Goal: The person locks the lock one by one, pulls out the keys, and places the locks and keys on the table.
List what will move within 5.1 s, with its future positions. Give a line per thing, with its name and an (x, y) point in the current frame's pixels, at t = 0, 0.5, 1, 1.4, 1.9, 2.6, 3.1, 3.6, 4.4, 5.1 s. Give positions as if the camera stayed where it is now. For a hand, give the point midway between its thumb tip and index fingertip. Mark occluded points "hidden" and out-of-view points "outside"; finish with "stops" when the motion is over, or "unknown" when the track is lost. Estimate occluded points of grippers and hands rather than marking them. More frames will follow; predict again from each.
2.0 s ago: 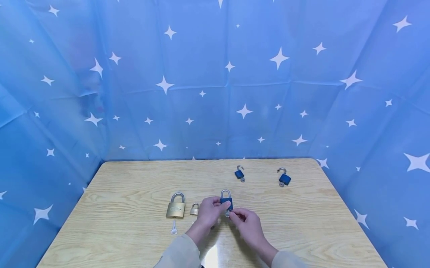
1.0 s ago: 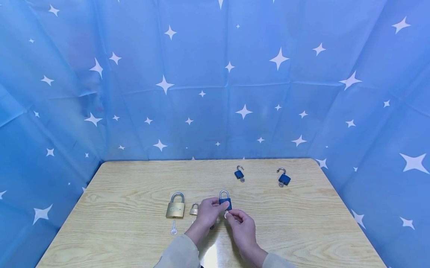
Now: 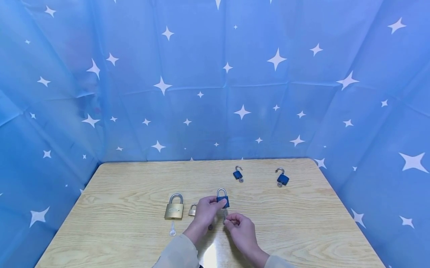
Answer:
blue padlock: (222, 201) (225, 203) (226, 208) stops
silver key: (224, 219) (224, 226) stops
left hand: (231, 202) (230, 202) (230, 210) (231, 209) (229, 210) (226, 199) (223, 201) (222, 203) (222, 205) (226, 204)
right hand: (230, 221) (231, 232) (235, 234) (236, 234) (236, 233) (235, 230) (234, 230) (235, 229) (240, 220) (246, 182)

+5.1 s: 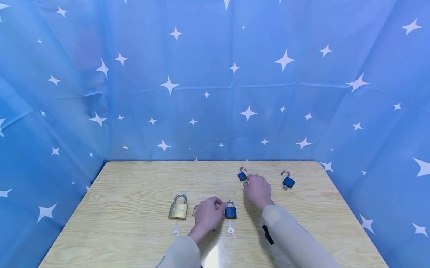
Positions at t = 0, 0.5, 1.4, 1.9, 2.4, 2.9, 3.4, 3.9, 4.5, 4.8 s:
small blue padlock: (242, 176) (241, 175) (243, 176) (247, 181) (243, 189) (235, 200) (236, 203) (232, 206) stops
small silver key: (245, 182) hidden hidden hidden (245, 198) (236, 211) (233, 215) stops
left hand: (230, 206) (231, 206) (229, 206) (229, 205) (231, 196) (241, 186) (246, 191) (240, 194) (239, 196) (239, 198)
right hand: (251, 184) (247, 174) (249, 182) (254, 185) (248, 189) (238, 203) (235, 207) (235, 208) stops

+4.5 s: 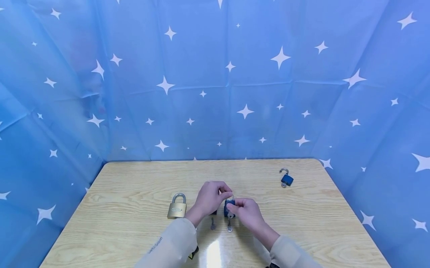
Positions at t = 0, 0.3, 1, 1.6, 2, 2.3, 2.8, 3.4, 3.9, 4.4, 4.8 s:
small blue padlock: (230, 205) (230, 204) (228, 205) (230, 205) (234, 204) (236, 204) (237, 203) (238, 204) (238, 205) (241, 203) (243, 206)
small silver key: (230, 215) (230, 215) (229, 217) (231, 215) (234, 213) (236, 213) (238, 213) hidden hidden (242, 216) (242, 220)
left hand: (237, 195) (237, 197) (234, 196) (228, 205) (240, 215) (243, 214) (243, 212) (245, 213) (246, 217) (248, 223) (249, 226)
right hand: (234, 209) (233, 209) (230, 208) (234, 205) (238, 204) (240, 203) (241, 202) (243, 205) (243, 206) (247, 204) (250, 207)

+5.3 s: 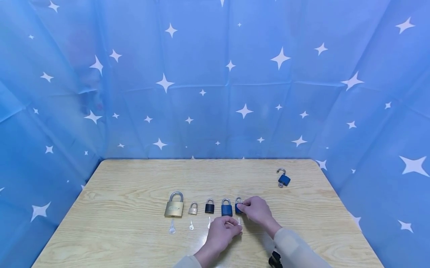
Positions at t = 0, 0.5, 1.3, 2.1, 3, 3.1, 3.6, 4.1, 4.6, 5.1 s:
left hand: (247, 228) (246, 227) (249, 228) (246, 226) (246, 224) (246, 223) (231, 215) (213, 212) stops
right hand: (245, 209) (247, 209) (259, 206) (259, 207) (259, 206) (260, 205) (271, 200) (288, 192) (294, 186) (290, 185)

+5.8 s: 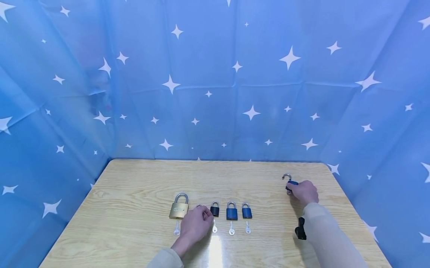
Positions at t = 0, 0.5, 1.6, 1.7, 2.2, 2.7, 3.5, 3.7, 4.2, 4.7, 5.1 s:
blue padlock: (292, 185) (286, 189) (245, 201) (243, 202) (236, 203) (230, 206) (232, 207) (232, 207) (235, 206) (236, 206) (238, 205)
silver key: (290, 192) (285, 196) (247, 212) (244, 213) (238, 214) (233, 218) (232, 219) (233, 219) (236, 218) (238, 217) (239, 216)
left hand: (217, 219) (218, 220) (226, 195) (228, 192) (233, 187) (235, 190) (239, 192) (239, 193) (242, 195) (242, 196) (242, 192)
right hand: (297, 190) (292, 192) (253, 204) (250, 205) (241, 205) (235, 210) (238, 212) (237, 212) (238, 209) (239, 208) (242, 207)

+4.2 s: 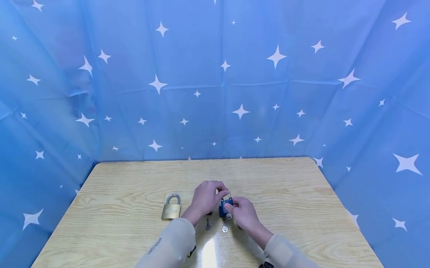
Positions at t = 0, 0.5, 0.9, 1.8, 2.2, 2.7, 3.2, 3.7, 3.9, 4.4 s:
blue padlock: (227, 204) (228, 204) (231, 203) (230, 203) (232, 202) (233, 202) (235, 203) (234, 202) (233, 202) (238, 202)
silver key: (228, 216) (230, 215) (232, 214) (232, 213) (233, 213) (235, 212) (237, 213) (235, 215) (234, 216) (239, 220)
left hand: (234, 193) (234, 194) (233, 190) (238, 216) (239, 214) (241, 213) (243, 215) (242, 222) (241, 223) (246, 227)
right hand: (231, 207) (232, 206) (234, 205) (234, 202) (235, 202) (238, 202) (240, 203) (238, 202) (238, 202) (244, 200)

